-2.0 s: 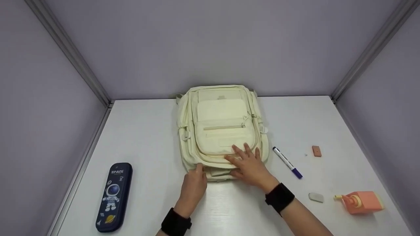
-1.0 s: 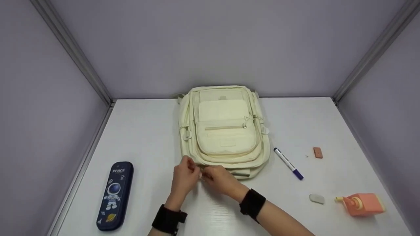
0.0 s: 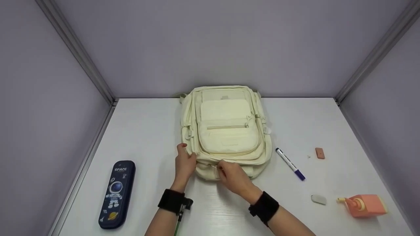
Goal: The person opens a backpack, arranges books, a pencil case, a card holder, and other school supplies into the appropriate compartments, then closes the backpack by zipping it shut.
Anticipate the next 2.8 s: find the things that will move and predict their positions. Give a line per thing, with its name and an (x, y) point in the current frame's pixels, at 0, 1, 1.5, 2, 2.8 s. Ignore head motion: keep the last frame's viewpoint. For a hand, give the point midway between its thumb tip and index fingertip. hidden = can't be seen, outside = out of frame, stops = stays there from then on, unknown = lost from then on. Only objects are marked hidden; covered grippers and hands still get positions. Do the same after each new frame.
left hand: (191, 147) (192, 148) (194, 147) (234, 163) (234, 165)
right hand: (218, 168) (257, 170) (268, 167) (266, 163) (277, 142)

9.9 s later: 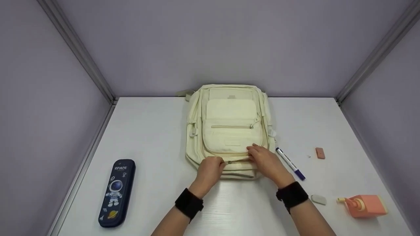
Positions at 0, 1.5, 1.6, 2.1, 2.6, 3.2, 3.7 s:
left hand: (227, 163) (205, 158) (205, 158) (197, 144) (195, 131) (196, 126) (196, 125)
right hand: (248, 152) (233, 159) (234, 160) (235, 156) (236, 152) stops

